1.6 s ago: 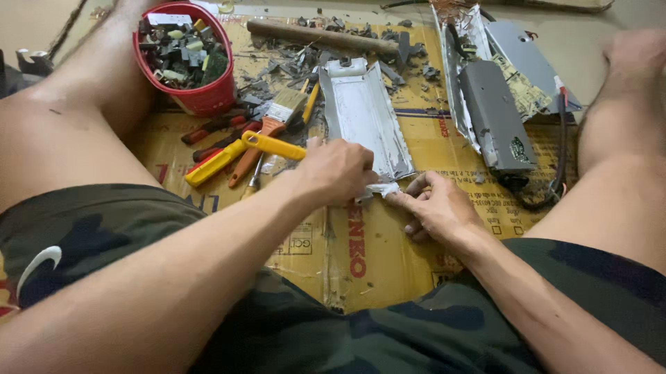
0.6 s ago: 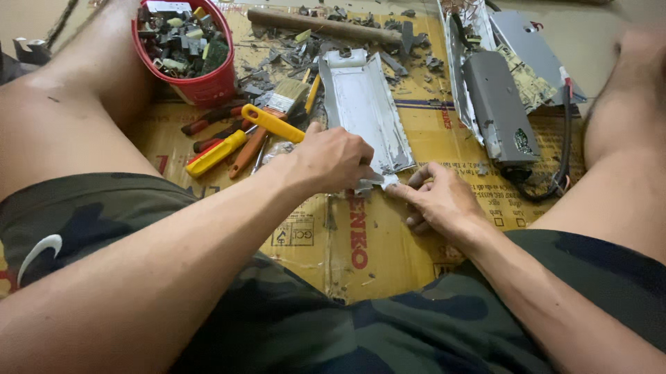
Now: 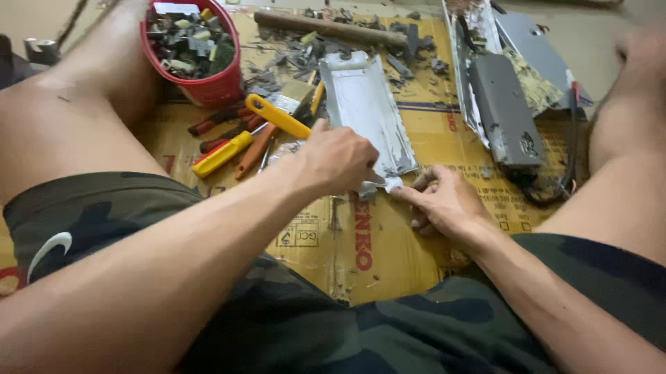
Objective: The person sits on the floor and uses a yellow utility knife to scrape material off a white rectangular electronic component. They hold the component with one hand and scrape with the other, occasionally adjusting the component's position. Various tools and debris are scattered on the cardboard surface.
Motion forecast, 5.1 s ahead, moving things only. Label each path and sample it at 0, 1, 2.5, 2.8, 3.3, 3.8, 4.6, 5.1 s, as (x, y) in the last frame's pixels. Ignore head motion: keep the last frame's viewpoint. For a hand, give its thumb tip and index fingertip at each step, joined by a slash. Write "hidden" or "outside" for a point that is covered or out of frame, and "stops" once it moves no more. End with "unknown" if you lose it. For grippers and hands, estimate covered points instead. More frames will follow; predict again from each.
yellow-handled knife: (302, 131) (301, 141) (319, 124) (292, 141) (260, 173) (263, 170) (205, 153) (228, 167)
white rectangular metal casing: (364, 116) (368, 114) (368, 116) (366, 116) (358, 126) (368, 142) (417, 195) (415, 189)
left hand: (372, 173)/(365, 174) (374, 171)/(366, 174) (380, 176)/(377, 174) (361, 171)/(361, 172) (337, 180)/(337, 186) (354, 144)/(340, 146) (308, 152)/(286, 164) (321, 176)/(298, 182)
right hand: (392, 190)/(416, 190) (392, 189)/(418, 189) (391, 191)/(416, 191) (391, 189)/(415, 190) (374, 180)/(386, 183) (377, 210)/(376, 203) (340, 218)/(372, 140) (346, 231)/(352, 160)

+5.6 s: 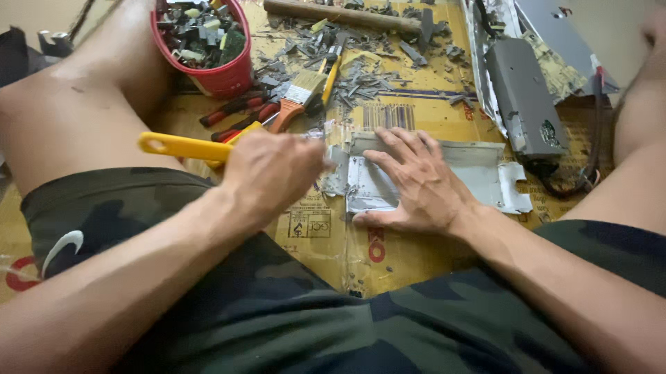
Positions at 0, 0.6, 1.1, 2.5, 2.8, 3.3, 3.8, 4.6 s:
yellow-handled knife: (224, 153) (227, 170) (219, 163) (270, 153) (251, 177) (282, 184) (245, 170) (241, 170)
white rectangular metal casing: (429, 177) (429, 176) (431, 176) (432, 176) (428, 175) (428, 174) (436, 171) (441, 168)
left hand: (323, 158)/(299, 164) (314, 180)/(306, 185) (311, 162)/(299, 170) (335, 173)/(316, 183) (325, 179)/(323, 188) (362, 172)/(351, 186) (324, 155)/(319, 163) (310, 146)/(314, 151)
right hand: (358, 222)/(365, 152) (358, 220)/(364, 156) (358, 219)/(365, 155) (361, 215)/(366, 159) (363, 216)/(366, 158) (369, 215)/(363, 159) (356, 202)/(348, 172) (367, 175)/(366, 157)

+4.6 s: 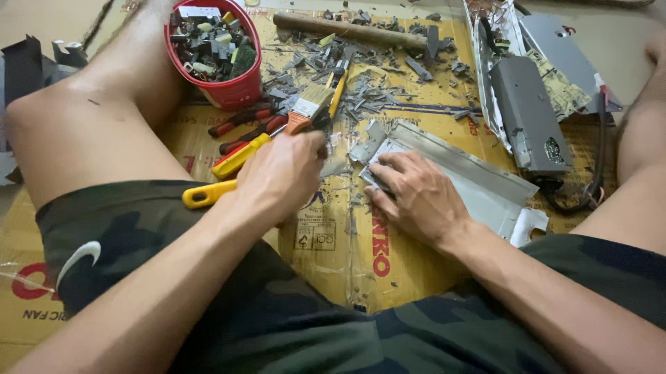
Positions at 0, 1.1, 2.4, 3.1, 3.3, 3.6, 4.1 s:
yellow-handled knife: (250, 183) (281, 164) stops
left hand: (318, 161)/(322, 165) (350, 190)/(353, 192) (383, 191)/(369, 191) (378, 189)/(373, 191) (379, 183)/(376, 196) (377, 184)/(368, 192) (361, 187)/(356, 198)
right hand: (374, 190)/(372, 172) (376, 190)/(412, 136) (387, 193)/(411, 141) (390, 188)/(414, 138) (382, 191)/(411, 142) (385, 190)/(410, 140) (374, 187)/(409, 140)

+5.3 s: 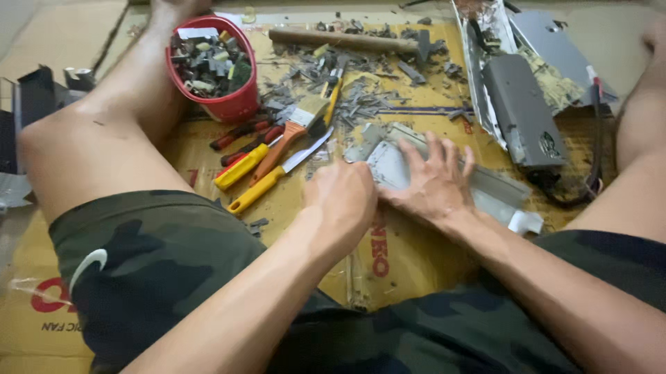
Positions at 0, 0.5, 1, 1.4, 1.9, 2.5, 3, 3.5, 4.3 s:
white rectangular metal casing: (443, 179) (447, 176) (450, 174) (449, 175) (442, 152) (379, 219) (373, 216) (371, 221) (363, 220)
left hand: (361, 184)/(357, 194) (369, 172)/(363, 181) (356, 159)/(357, 167) (369, 153)/(360, 158) (367, 157)/(372, 162) (371, 178)/(378, 181) (374, 169)/(379, 181) (383, 179)/(381, 191) (381, 194)/(379, 191)
right hand: (378, 191)/(402, 144) (380, 189)/(402, 140) (378, 181)/(403, 140) (403, 162)/(426, 141) (443, 104)/(451, 108) (418, 177)/(443, 202) (402, 166)/(416, 136) (399, 171)/(413, 140) (396, 173)/(411, 143)

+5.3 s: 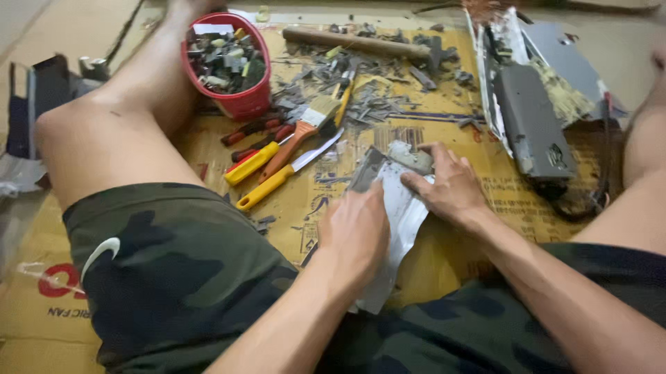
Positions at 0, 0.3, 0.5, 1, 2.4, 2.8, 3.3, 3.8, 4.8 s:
left hand: (369, 205)/(376, 196) (372, 204)/(378, 190) (375, 211)/(381, 197) (374, 185)/(377, 182) (389, 209)/(402, 208) (384, 202)/(398, 193) (369, 181)/(371, 195) (362, 185)/(361, 187) (350, 192)/(354, 202)
right hand: (404, 180)/(420, 151) (404, 179)/(421, 151) (407, 178)/(422, 150) (403, 175)/(421, 151) (375, 158)/(410, 148) (393, 147)/(407, 143) (386, 173)/(400, 143) (383, 173)/(399, 147) (376, 177)/(395, 144)

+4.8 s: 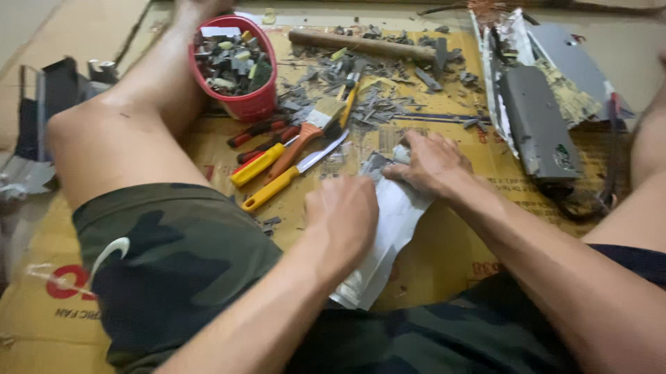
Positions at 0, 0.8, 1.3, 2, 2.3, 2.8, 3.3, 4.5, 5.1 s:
left hand: (357, 192)/(361, 202) (358, 214)/(359, 206) (350, 212)/(352, 197) (353, 203)/(349, 203) (353, 198)/(350, 202) (356, 177)/(361, 186) (375, 176)/(370, 184) (372, 172)/(368, 182) (369, 174)/(367, 186)
right hand: (383, 178)/(402, 144) (387, 171)/(404, 145) (387, 171)/(407, 145) (391, 173)/(405, 147) (390, 171)/(406, 146) (389, 173)/(405, 148) (389, 168)/(405, 149) (390, 160)/(405, 158) (388, 175)/(404, 154)

